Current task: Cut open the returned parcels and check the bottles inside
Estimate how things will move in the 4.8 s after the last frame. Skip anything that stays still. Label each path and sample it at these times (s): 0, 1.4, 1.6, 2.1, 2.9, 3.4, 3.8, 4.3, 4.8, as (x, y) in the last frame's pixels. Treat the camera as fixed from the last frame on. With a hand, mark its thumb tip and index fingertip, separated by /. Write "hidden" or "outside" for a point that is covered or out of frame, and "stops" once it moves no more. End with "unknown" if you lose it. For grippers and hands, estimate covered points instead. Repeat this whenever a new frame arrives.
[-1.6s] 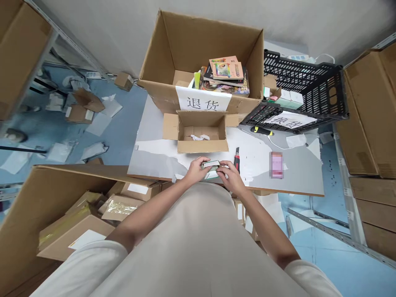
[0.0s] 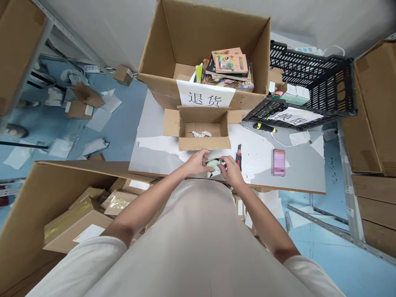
left hand: (213, 171)/(211, 155) (213, 170)/(212, 161) (211, 168)/(211, 160) (213, 175)/(214, 167) (209, 169)/(214, 162) (211, 169)/(214, 161) (212, 165)/(215, 159) (209, 167)/(217, 164) (211, 172)/(216, 165)
right hand: (220, 164)/(219, 161) (217, 167)/(215, 163) (215, 179)/(213, 170) (214, 173)/(210, 165) (215, 177)/(212, 172) (216, 174)/(214, 169) (216, 178)/(218, 166) (222, 175)/(222, 166) (217, 175)/(218, 165)

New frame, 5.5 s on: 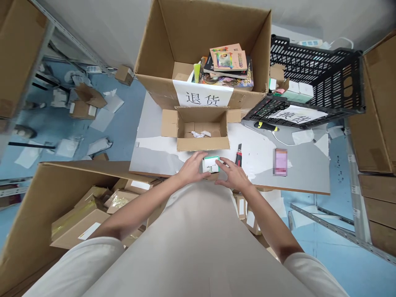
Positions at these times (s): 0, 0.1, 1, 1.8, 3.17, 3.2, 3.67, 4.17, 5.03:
green and white bottle box: (211, 165) (211, 165) (212, 167) (212, 167) (222, 160) (224, 157) (244, 146) outside (314, 98)
left hand: (210, 174)/(210, 155) (210, 175)/(207, 156) (208, 169)/(209, 163) (210, 176)/(210, 164) (196, 157)/(200, 144) (193, 154)/(200, 142) (216, 148)/(227, 144) (236, 146)/(237, 135) (170, 149)/(164, 146)
right hand: (214, 183)/(215, 161) (214, 184)/(214, 161) (215, 174)/(211, 170) (214, 174)/(213, 170) (258, 176)/(253, 155) (264, 176)/(256, 153) (263, 148)/(279, 125) outside (321, 91)/(317, 97)

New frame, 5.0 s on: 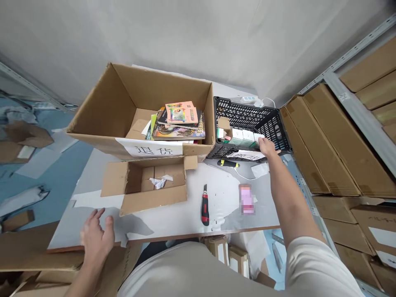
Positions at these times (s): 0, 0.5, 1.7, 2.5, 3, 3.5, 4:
small open cardboard box: (155, 182) (155, 182) outside hidden hidden hidden hidden
left hand: (111, 214)/(106, 207) (133, 207)/(132, 194) outside/(235, 288) (104, 249)/(103, 236) outside outside outside

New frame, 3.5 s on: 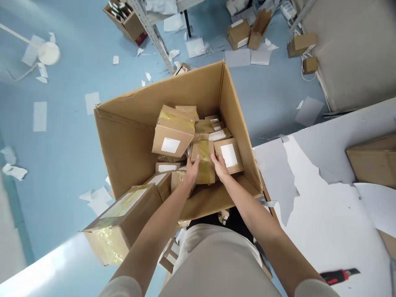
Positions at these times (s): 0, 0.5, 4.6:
taped parcel with white label: (203, 162) (217, 179) (317, 164)
parcel with taped-over white label: (123, 221) (123, 221) (318, 193)
left hand: (199, 157)/(195, 154) (212, 202)/(196, 179) (319, 215)/(301, 192)
right hand: (211, 156)/(210, 153) (230, 189)/(239, 166) (375, 210)/(367, 195)

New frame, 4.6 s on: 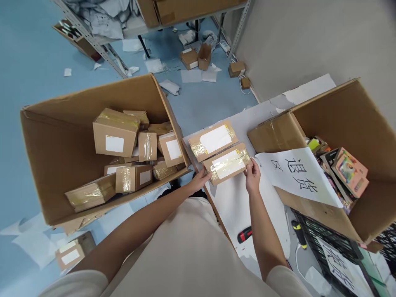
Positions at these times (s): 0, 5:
left hand: (213, 172)/(212, 163) (228, 206)/(233, 197)
right hand: (249, 165)/(251, 158) (244, 242)/(253, 232)

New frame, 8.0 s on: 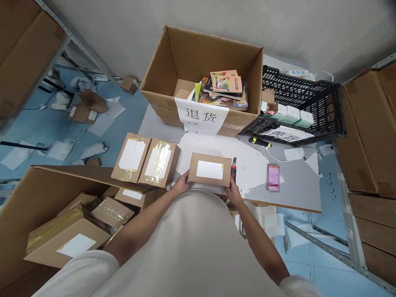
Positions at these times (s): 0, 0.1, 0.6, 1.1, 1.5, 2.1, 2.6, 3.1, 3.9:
red and black utility knife: (234, 169) (234, 169) (234, 169) (248, 160) (209, 166) (234, 171) (252, 182) (244, 181) (243, 195)
left hand: (196, 182)/(194, 170) (195, 179)/(193, 169) (196, 174)/(192, 164) (200, 178)/(206, 172) (198, 177)/(207, 173) (200, 176)/(207, 173) (207, 179)/(209, 162) (208, 179)/(209, 154) (209, 178)/(209, 154)
right hand: (225, 187)/(228, 173) (227, 183)/(231, 172) (235, 175)/(236, 172) (244, 169)/(247, 161) (219, 171)/(205, 163) (245, 176)/(231, 168) (254, 187)/(254, 176) (244, 186)/(243, 176) (243, 201)/(242, 189)

